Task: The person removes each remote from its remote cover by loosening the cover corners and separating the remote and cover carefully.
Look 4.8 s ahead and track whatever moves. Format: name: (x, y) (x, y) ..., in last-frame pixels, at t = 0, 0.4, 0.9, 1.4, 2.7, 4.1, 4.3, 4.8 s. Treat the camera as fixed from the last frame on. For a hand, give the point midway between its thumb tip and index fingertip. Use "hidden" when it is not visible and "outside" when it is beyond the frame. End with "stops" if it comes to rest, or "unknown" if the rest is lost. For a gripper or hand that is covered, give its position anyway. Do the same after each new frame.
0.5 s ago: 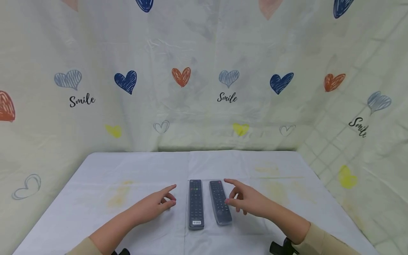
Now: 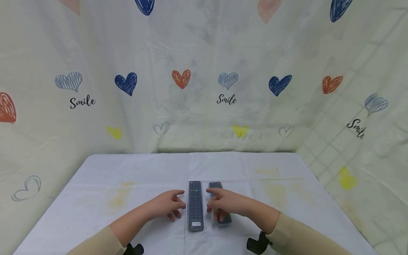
black remote with white label: (196, 205) (195, 206) (195, 202) (197, 182) (202, 186) (199, 190) (196, 188) (192, 191)
translucent silicone remote cover: (196, 205) (195, 206) (195, 202) (197, 182) (202, 186) (199, 190) (196, 188) (192, 191)
left hand: (191, 200) (195, 203) (195, 199) (197, 182) (200, 182) (200, 171) (198, 173) (194, 177)
right hand: (212, 199) (208, 205) (205, 200) (209, 179) (212, 162) (208, 169) (208, 169) (207, 173)

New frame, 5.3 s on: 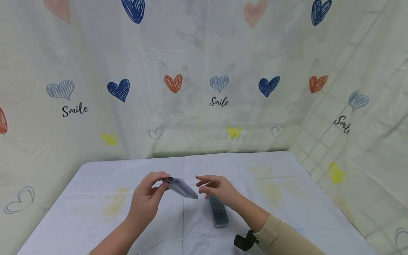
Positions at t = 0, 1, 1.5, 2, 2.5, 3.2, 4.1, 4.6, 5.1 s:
black remote with white label: (182, 188) (189, 190) (194, 195) (195, 199) (197, 198) (195, 205) (192, 202) stops
translucent silicone remote cover: (182, 188) (189, 190) (194, 195) (195, 199) (197, 198) (195, 205) stops
left hand: (175, 182) (183, 197) (187, 215) (190, 224) (191, 214) (194, 177) (195, 178) (193, 178) (191, 176)
right hand: (202, 184) (206, 180) (211, 174) (210, 172) (211, 170) (200, 177) stops

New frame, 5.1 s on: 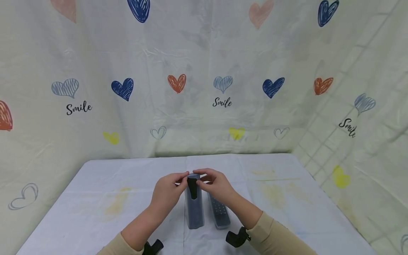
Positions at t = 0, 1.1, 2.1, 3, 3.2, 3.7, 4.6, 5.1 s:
left hand: (193, 177) (191, 178) (198, 180) (201, 181) (201, 181) (200, 182) (196, 189) (194, 191)
right hand: (200, 178) (199, 182) (202, 178) (205, 176) (206, 175) (205, 175) (207, 184) (207, 191)

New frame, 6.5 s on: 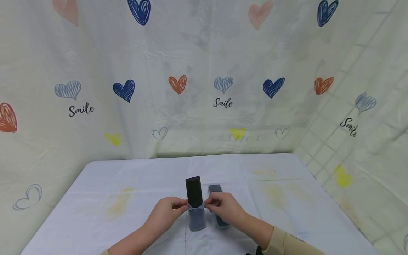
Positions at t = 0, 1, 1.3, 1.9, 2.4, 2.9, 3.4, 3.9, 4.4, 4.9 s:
translucent silicone remote cover: (197, 216) (197, 216) (198, 215) (198, 216) (199, 217) (197, 220) (192, 222) (187, 218) (189, 213) (189, 212)
left hand: (195, 207) (199, 199) (201, 199) (196, 185) (199, 183) (203, 184) (203, 185) (195, 185) (193, 183) (192, 182)
right hand: (211, 208) (209, 201) (210, 184) (204, 180) (206, 179) (204, 182) (204, 181) (201, 181) (198, 180) (197, 181)

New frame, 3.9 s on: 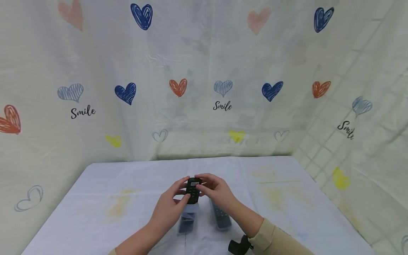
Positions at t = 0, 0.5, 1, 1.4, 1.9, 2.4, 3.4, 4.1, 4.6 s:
black remote with white label: (190, 205) (191, 202) (190, 202) (191, 201) (201, 187) (203, 184) (209, 175) (210, 176) (208, 178)
translucent silicone remote cover: (187, 219) (189, 214) (189, 213) (189, 212) (197, 199) (199, 194) (203, 187) (205, 187) (204, 190)
left hand: (195, 186) (193, 184) (192, 184) (191, 183) (190, 196) (197, 199) (199, 195) (200, 198) (199, 190)
right hand: (201, 183) (198, 182) (197, 182) (196, 181) (210, 168) (214, 163) (225, 154) (227, 155) (222, 155)

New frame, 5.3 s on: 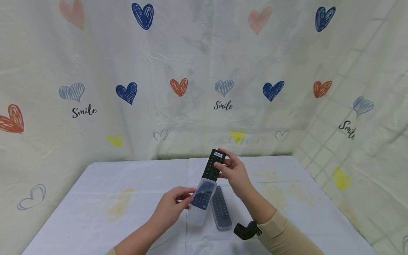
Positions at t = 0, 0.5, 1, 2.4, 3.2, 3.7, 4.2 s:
black remote with white label: (208, 179) (211, 173) (214, 171) (213, 170) (222, 162) (214, 177) (209, 184)
translucent silicone remote cover: (201, 202) (202, 193) (204, 194) (199, 199) (191, 206) (169, 205) (151, 217)
left hand: (200, 195) (200, 192) (198, 196) (200, 193) (192, 194) (169, 193) (152, 206)
right hand: (222, 156) (226, 150) (231, 149) (229, 149) (241, 145) (229, 154) (221, 161)

